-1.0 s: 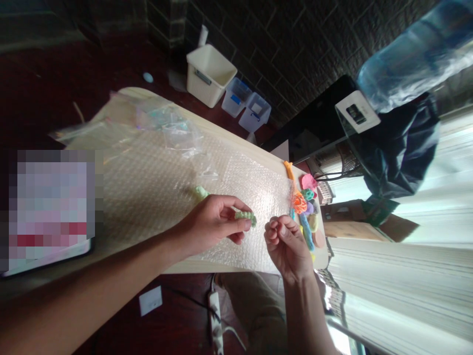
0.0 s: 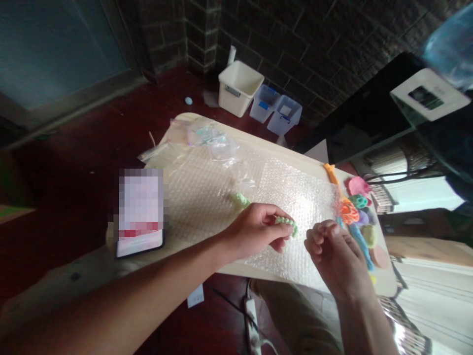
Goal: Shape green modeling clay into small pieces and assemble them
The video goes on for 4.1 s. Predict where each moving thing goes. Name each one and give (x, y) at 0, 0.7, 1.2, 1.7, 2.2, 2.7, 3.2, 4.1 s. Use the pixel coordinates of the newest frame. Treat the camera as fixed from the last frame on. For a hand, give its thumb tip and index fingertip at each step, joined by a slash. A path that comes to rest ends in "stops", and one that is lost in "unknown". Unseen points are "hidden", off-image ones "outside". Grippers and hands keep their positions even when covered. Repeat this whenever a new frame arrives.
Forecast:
small ridged green clay piece: (287, 223) (284, 217) (282, 220) (280, 220) (274, 215) (278, 217) (282, 221) (281, 222)
left hand: (298, 230)/(295, 229) (296, 227)/(289, 219) (295, 226)/(287, 223) (295, 227)/(286, 222) (286, 220)/(282, 217) (289, 222)/(287, 220) (292, 229)/(289, 224) (292, 229)/(289, 225)
right hand: (329, 226)/(324, 236) (298, 219)/(301, 219) (306, 222)/(306, 227) (319, 220)/(314, 220) (309, 221)/(307, 216) (308, 220)/(301, 214) (300, 228)/(303, 220) (294, 228)/(293, 226)

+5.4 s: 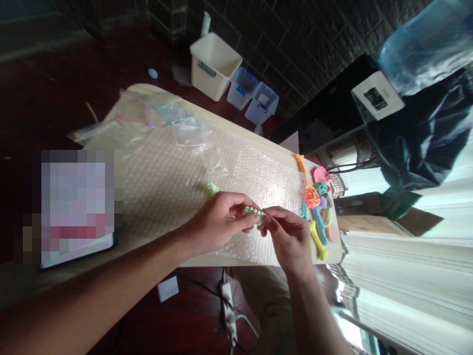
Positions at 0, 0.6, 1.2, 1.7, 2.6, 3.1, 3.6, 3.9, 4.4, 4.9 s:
small ridged green clay piece: (254, 211) (261, 214) (266, 204) hidden hidden hidden hidden hidden hidden hidden
large light green clay lump: (213, 188) (213, 188) (213, 188) (228, 208) (269, 205) (241, 219) hidden hidden hidden (277, 201)
left hand: (262, 220)/(262, 216) (263, 212)/(260, 210) (246, 186)/(245, 188) (228, 214)/(225, 201) (267, 225)/(280, 188) (258, 187)/(277, 191) unknown
right hand: (264, 218)/(264, 213) (269, 215)/(269, 206) (267, 212)/(271, 201) (239, 220)/(240, 197) (287, 194)/(268, 184) (244, 216)/(251, 169) (222, 218)/(231, 168) (260, 211)/(269, 159) (312, 191)/(265, 149) (278, 181)/(270, 199)

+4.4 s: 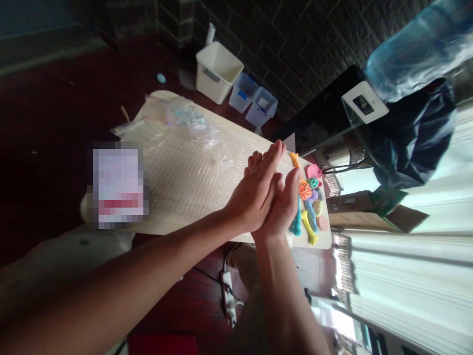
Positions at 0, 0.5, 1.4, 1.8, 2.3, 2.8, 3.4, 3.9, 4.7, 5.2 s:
large light green clay lump: hidden (269, 183) (257, 183) (252, 183) (248, 169) (256, 170) (256, 173) (249, 181) (249, 183) (256, 180)
left hand: (279, 176)/(292, 144) (264, 155)/(260, 138) (257, 164)/(252, 177) (254, 165)/(253, 170) (258, 171)/(246, 180) (261, 172)/(252, 182) (256, 174)/(254, 186) (248, 163)/(250, 186) (261, 177)/(252, 188) (257, 177)/(250, 191)
right hand: (293, 170)/(261, 142) (272, 168)/(265, 181) (261, 162)/(249, 186) (258, 162)/(246, 185) (266, 159)/(253, 180) (269, 161)/(261, 183) (270, 161)/(262, 186) (261, 161)/(252, 185) (260, 160)/(259, 182) (262, 161)/(263, 184)

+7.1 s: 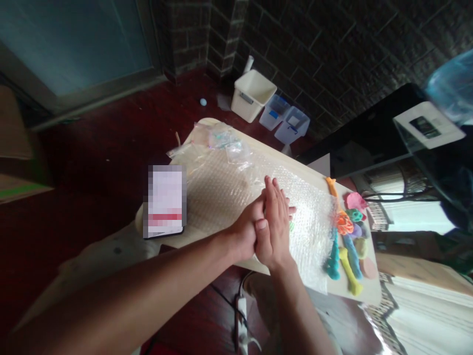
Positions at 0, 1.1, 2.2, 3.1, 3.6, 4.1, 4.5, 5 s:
large light green clay lump: hidden (274, 221) (276, 226) (273, 223) (277, 216) (276, 203) (273, 197) (268, 193)
left hand: (272, 188)/(294, 200) (280, 200)/(271, 210) (280, 200)/(277, 212) (279, 198)/(275, 213) (279, 193)/(275, 210) (271, 189)/(268, 203) (265, 182)/(262, 199) (258, 175)/(259, 194)
right hand: (264, 222)/(274, 178) (286, 197)/(275, 220) (282, 199)/(281, 220) (284, 196)/(281, 219) (295, 194)/(288, 219) (286, 195)/(268, 206) (263, 200)/(259, 219) (263, 204)/(253, 222)

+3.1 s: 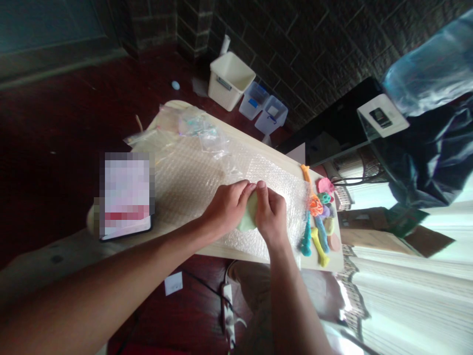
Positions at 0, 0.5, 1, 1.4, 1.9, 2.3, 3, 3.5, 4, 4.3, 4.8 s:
large light green clay lump: (249, 211) (253, 204) (252, 190) (248, 184) (243, 181) (242, 182) (245, 204) (250, 198) (244, 201) (245, 201) (250, 199)
left hand: (254, 185)/(251, 201) (254, 179)/(252, 198) (246, 176)/(244, 191) (239, 169)/(238, 187) (231, 162)/(234, 182) (232, 164)/(234, 180) (247, 179)/(241, 195) (251, 179)/(242, 197) (248, 178)/(241, 195) (249, 176)/(242, 194) (234, 163)/(238, 190)
right hand: (259, 182)/(257, 206) (270, 180)/(263, 206) (261, 182)/(245, 194) (237, 188)/(235, 208) (237, 192)/(229, 211) (251, 187)/(235, 199) (256, 179)/(249, 203) (266, 179)/(259, 203) (258, 180)/(253, 203) (265, 179)/(257, 203) (267, 176)/(260, 198)

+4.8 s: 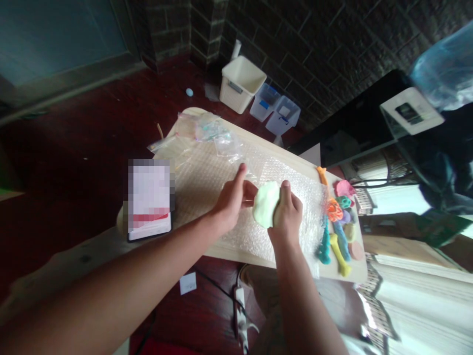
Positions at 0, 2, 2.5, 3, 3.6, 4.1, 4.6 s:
large light green clay lump: (266, 204) (252, 206) (254, 198) (256, 191) (249, 196) hidden hidden
left hand: (250, 168)/(255, 195) (257, 176)/(274, 176) unknown
right hand: (284, 181)/(277, 202) (258, 198)/(256, 167) (242, 206)/(248, 167) (258, 201)/(263, 165) (245, 210)/(250, 170) (240, 212)/(248, 169) (242, 213)/(244, 170)

